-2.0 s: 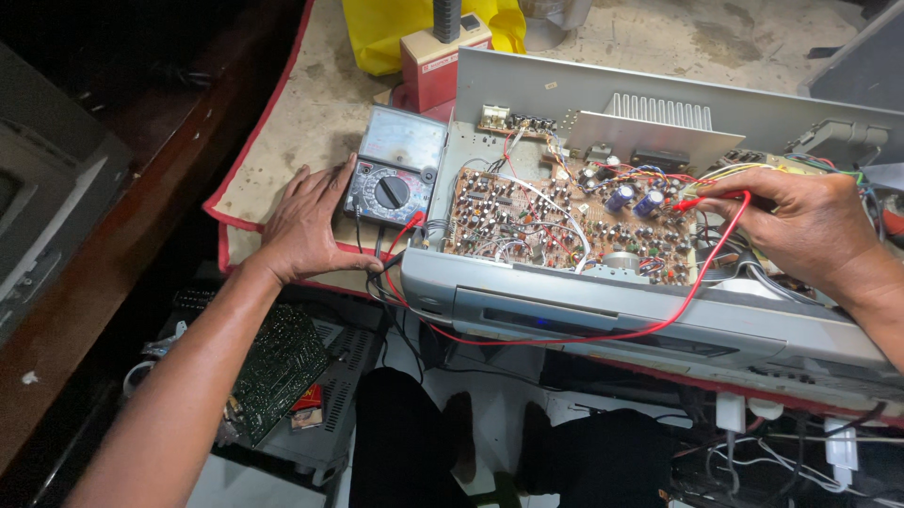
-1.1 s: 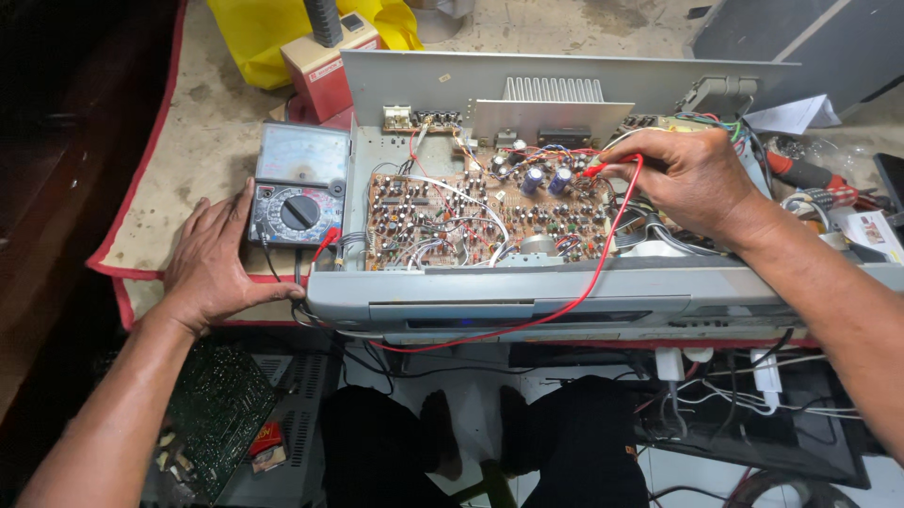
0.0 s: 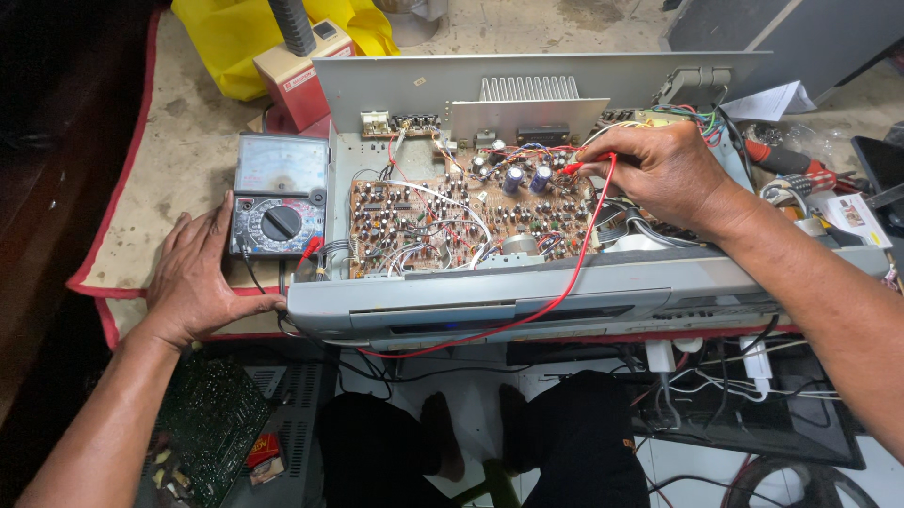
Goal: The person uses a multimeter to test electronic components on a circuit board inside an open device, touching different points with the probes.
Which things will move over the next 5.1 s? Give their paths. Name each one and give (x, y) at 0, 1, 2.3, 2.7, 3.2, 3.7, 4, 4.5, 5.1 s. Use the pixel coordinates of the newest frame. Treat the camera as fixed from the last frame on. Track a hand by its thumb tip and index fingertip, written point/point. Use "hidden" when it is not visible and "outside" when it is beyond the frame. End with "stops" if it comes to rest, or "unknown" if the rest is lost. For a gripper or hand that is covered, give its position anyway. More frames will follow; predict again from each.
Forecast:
red multimeter test probe: (586, 164) (600, 148) (602, 151) stops
left hand: (282, 309)/(228, 193) (285, 312)/(227, 192) (286, 311)/(227, 191) (277, 304)/(227, 193) (268, 301)/(221, 194) stops
right hand: (579, 170)/(581, 158) (591, 147)/(592, 150) (604, 147)/(591, 150) (596, 147)/(595, 148) (597, 148)/(598, 150) (596, 148)/(600, 153) (594, 149)/(600, 151) (603, 144)/(605, 139) (601, 146)/(604, 147)

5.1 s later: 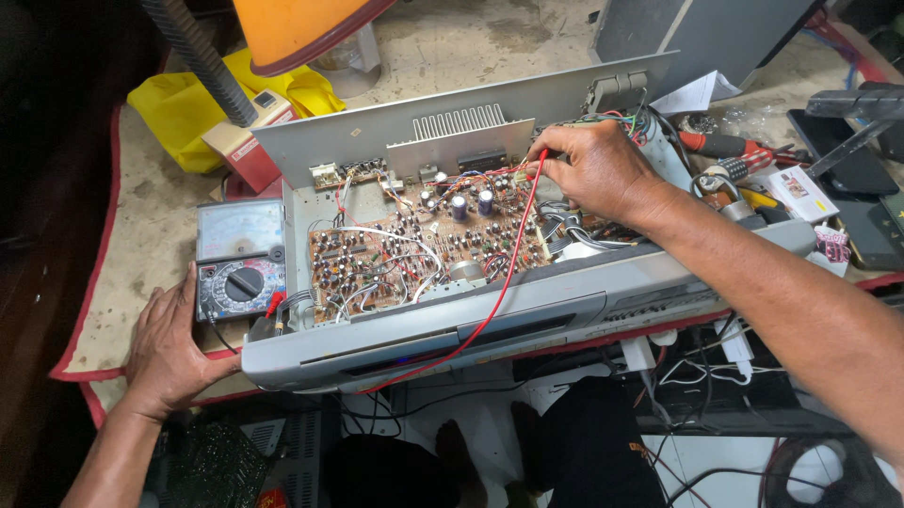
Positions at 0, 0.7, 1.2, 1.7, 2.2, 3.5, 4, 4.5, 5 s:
left hand: (247, 360)/(188, 266) (251, 358)/(189, 265) (251, 359)/(189, 264) (260, 360)/(191, 264) (267, 363)/(193, 264) (257, 360)/(192, 263) (266, 359)/(192, 262) stops
right hand: (531, 164)/(534, 165) (535, 163)/(537, 161) (534, 167)/(534, 165) (532, 171)/(528, 168) (530, 172)/(527, 165) (536, 166)/(535, 165) (530, 162)/(531, 157) (530, 161)/(537, 154) (534, 144)/(555, 148)

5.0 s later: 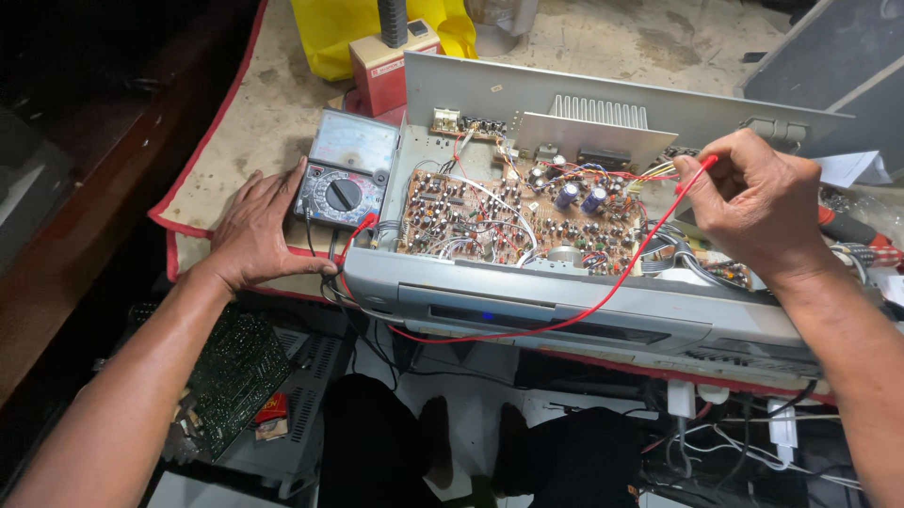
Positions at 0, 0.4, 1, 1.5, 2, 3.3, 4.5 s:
red multimeter test probe: (695, 175) (680, 171) (677, 175) (677, 177) (650, 195) (646, 194) (647, 187)
right hand: (682, 158)/(703, 169) (678, 160)/(682, 170) (674, 166)/(680, 172) (674, 169)/(676, 176) (643, 195)/(641, 190) (643, 198)/(637, 189) (647, 192)/(642, 180)

